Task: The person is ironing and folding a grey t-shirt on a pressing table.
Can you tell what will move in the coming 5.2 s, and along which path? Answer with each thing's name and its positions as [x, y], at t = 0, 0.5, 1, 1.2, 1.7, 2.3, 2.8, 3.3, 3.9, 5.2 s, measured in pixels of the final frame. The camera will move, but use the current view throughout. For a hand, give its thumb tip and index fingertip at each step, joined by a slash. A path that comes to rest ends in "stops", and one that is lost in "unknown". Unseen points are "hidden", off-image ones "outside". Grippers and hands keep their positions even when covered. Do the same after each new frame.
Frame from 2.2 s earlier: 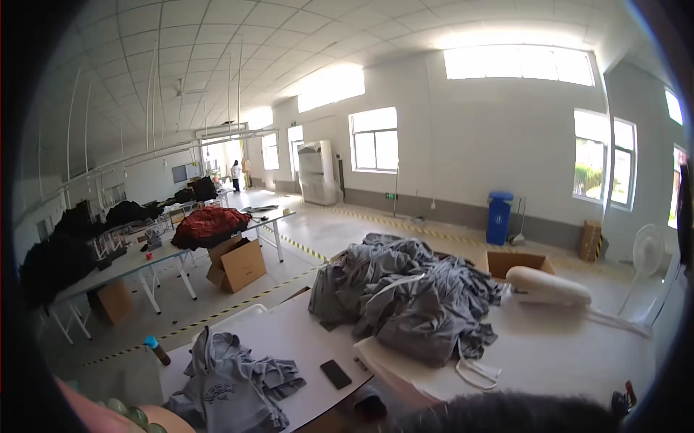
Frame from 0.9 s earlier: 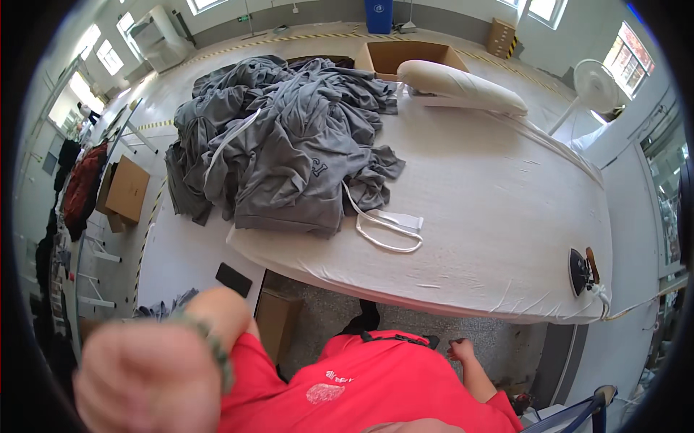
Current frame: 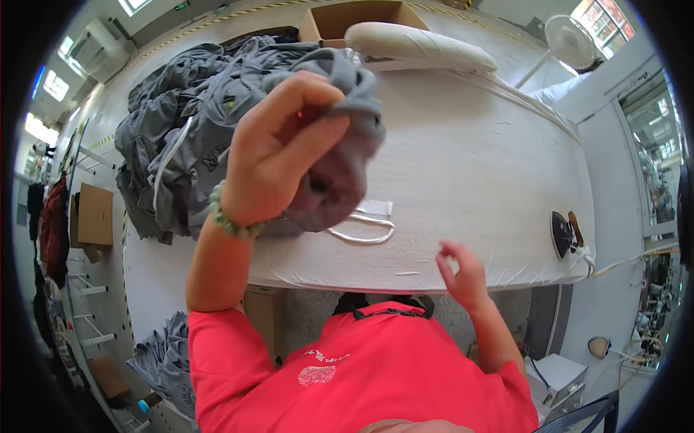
grey hooded shirt: [336, 152] [518, 248] [551, 237] [544, 237] [516, 267] [546, 247] [551, 257] [558, 262] [526, 208] [475, 186]
left hand: [326, 113]/[324, 111] [490, 209]/[486, 207] [543, 249]/[537, 246] [507, 254]/[505, 250] [501, 242]/[500, 239] [508, 260]/[511, 256] [508, 252]/[513, 249] [500, 249]/[501, 244] [491, 228]/[496, 221] [457, 213]/[461, 206]
right hand: [443, 263]/[448, 247] [482, 237]/[491, 210] [547, 221]/[544, 208] [561, 217]/[551, 204] [513, 280]/[500, 271] [563, 227]/[561, 218] [581, 234]/[581, 227] [593, 245]/[592, 243] [575, 211]/[576, 208] [542, 171]/[546, 168]

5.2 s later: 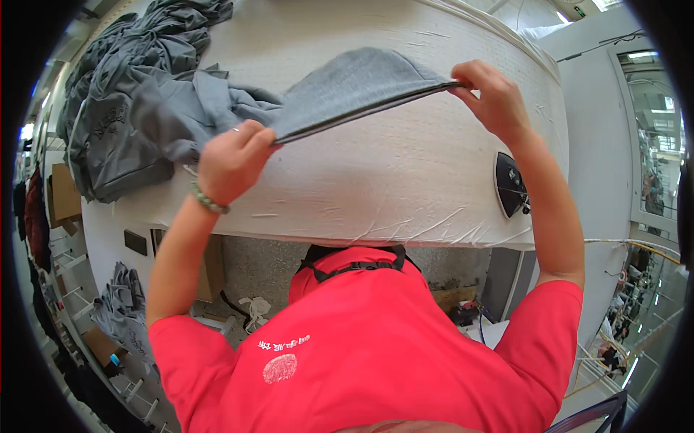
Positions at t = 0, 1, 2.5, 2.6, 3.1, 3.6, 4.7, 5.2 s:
grey hooded shirt: [282, 108] [349, 169] [337, 173] [339, 171] [349, 178] [349, 178] [347, 187] [341, 187]
black steam iron with wooden handle: [511, 184] [511, 184] [511, 184] [511, 184] [508, 179] [488, 196] [451, 191] [410, 172]
left hand: [274, 145]/[271, 137] [403, 191]/[403, 187] [413, 216]/[413, 185] [410, 218]/[406, 188] [447, 204]/[449, 174] [434, 213]/[436, 184] [366, 154]/[354, 148] [359, 144]/[350, 147]
right hand: [454, 89]/[460, 84] [447, 150]/[452, 143] [454, 165]/[460, 160] [452, 172]/[457, 161] [517, 179]/[526, 163] [497, 193]/[501, 187] [452, 185]/[466, 181] [417, 178]/[425, 166]

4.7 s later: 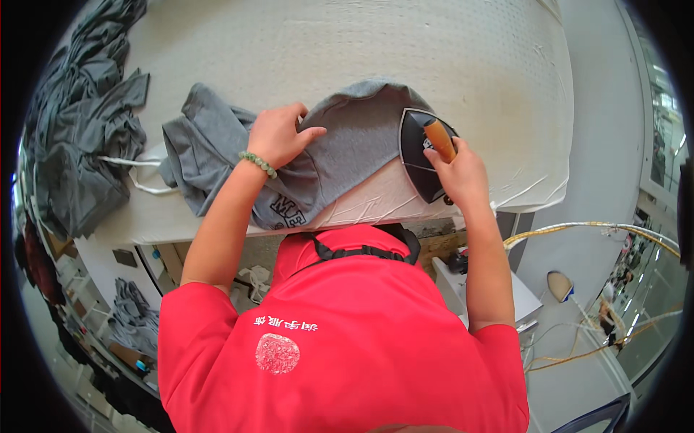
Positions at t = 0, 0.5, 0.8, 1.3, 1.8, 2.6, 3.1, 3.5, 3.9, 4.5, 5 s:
grey hooded shirt: [298, 168] [290, 171] [291, 167] [284, 150] [279, 142] [250, 160] [243, 162] [244, 153] [186, 114] [353, 158] [323, 57]
black steam iron with wooden handle: [427, 152] [372, 136] [359, 125] [481, 155] [484, 141] [362, 164] [391, 94] [516, 126] [530, 136] stops
left hand: [313, 126]/[297, 121] [302, 116]/[293, 120] [297, 117]/[290, 121] [368, 139]/[366, 126] [363, 135]/[361, 130] [280, 201]/[289, 192] [274, 215]/[282, 201] [321, 109]/[322, 100] unknown
right hand: [425, 149]/[444, 141] [379, 147]/[388, 130] [369, 125]/[383, 117] [487, 145]/[495, 151] [492, 133]/[496, 137] [368, 159]/[378, 140] [400, 82]/[409, 71] [523, 121]/[529, 115] [514, 90]/[513, 66] [429, 149]/[438, 143] [543, 115]/[549, 104]

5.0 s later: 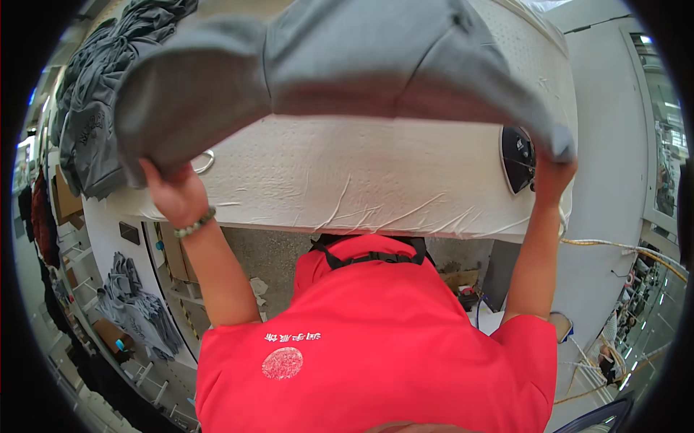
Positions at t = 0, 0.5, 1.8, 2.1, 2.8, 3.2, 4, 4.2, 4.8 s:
grey hooded shirt: [336, 65] [336, 122] [341, 97] [301, 75] [315, 131] [313, 124] [313, 130] stops
left hand: [143, 163]/[145, 140] [258, 179]/[259, 182] [251, 75]/[265, 74] [228, 122]/[228, 111] [330, 179]/[329, 170] [362, 136]/[359, 130] [381, 167]/[389, 143] [391, 170]/[399, 146] [406, 171]/[412, 153]
right hand: [532, 131]/[537, 120] [461, 174]/[467, 173] [508, 110]/[500, 108] [488, 96]/[479, 91] [446, 188]/[446, 175] [450, 183]/[449, 166] [396, 176]/[403, 151] [423, 174]/[429, 154] [444, 175]/[441, 167]

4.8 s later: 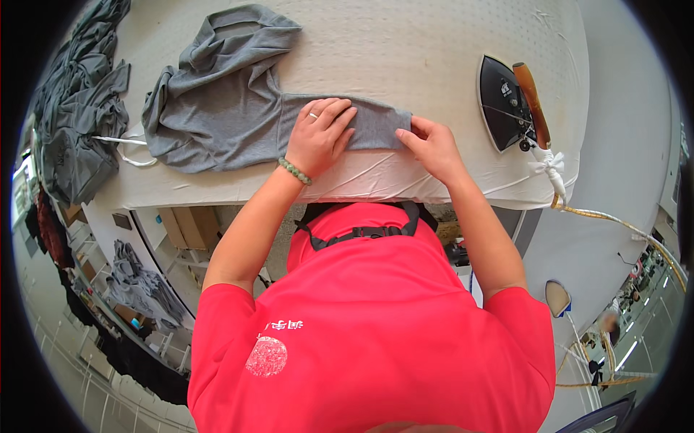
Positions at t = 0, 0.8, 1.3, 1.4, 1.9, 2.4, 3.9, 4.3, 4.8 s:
grey hooded shirt: [239, 103] [238, 103] [234, 113] [234, 113] [234, 113] [234, 113] [246, 109] [238, 88] [323, 115]
black steam iron with wooden handle: [511, 103] [511, 103] [511, 103] [506, 105] [450, 130] [416, 114] [425, 112] [519, 89] [523, 89]
left hand: [349, 130]/[353, 108] [392, 133]/[399, 106] [404, 139]/[405, 105] [405, 141]/[405, 105] [406, 140]/[407, 101] [343, 124]/[326, 97] [202, 170]/[209, 164] [153, 104]/[165, 89] [209, 190]/[215, 167]
right hand: [401, 130]/[400, 120] [408, 132]/[407, 119] [498, 103]/[504, 92] [522, 92]/[531, 82] [459, 128]/[461, 104] [420, 111]/[426, 97] [427, 105]/[438, 93] [528, 79]/[536, 73] [442, 55]/[423, 51]

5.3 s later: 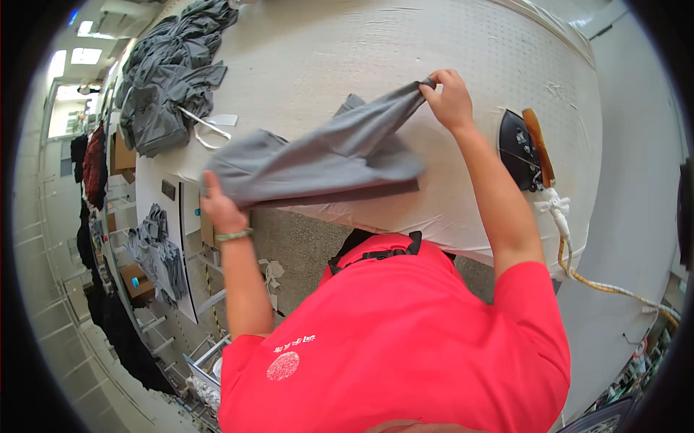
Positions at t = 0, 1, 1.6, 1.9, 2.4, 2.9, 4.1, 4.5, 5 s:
grey hooded shirt: [325, 157] [298, 160] [310, 154] [317, 150] [321, 153] [308, 139] [310, 146] [300, 150] [300, 150]
black steam iron with wooden handle: [525, 149] [525, 149] [525, 149] [525, 149] [525, 149] [525, 149] [525, 149] [525, 149] [497, 164]
left hand: [205, 169]/[216, 164] [327, 131]/[325, 127] [345, 114]/[342, 113] [352, 103]/[348, 101] [358, 116]/[358, 114] [352, 178]/[365, 158] [416, 185]/[426, 169] [419, 188]/[429, 170] [422, 189]/[430, 171]
right hand: [427, 87]/[434, 78] [419, 182]/[431, 170] [426, 167]/[433, 161] [437, 165]/[447, 157] [442, 165]/[456, 153] [389, 159]/[387, 138] [450, 147]/[456, 140] [472, 138]/[471, 122] [503, 157]/[510, 156]

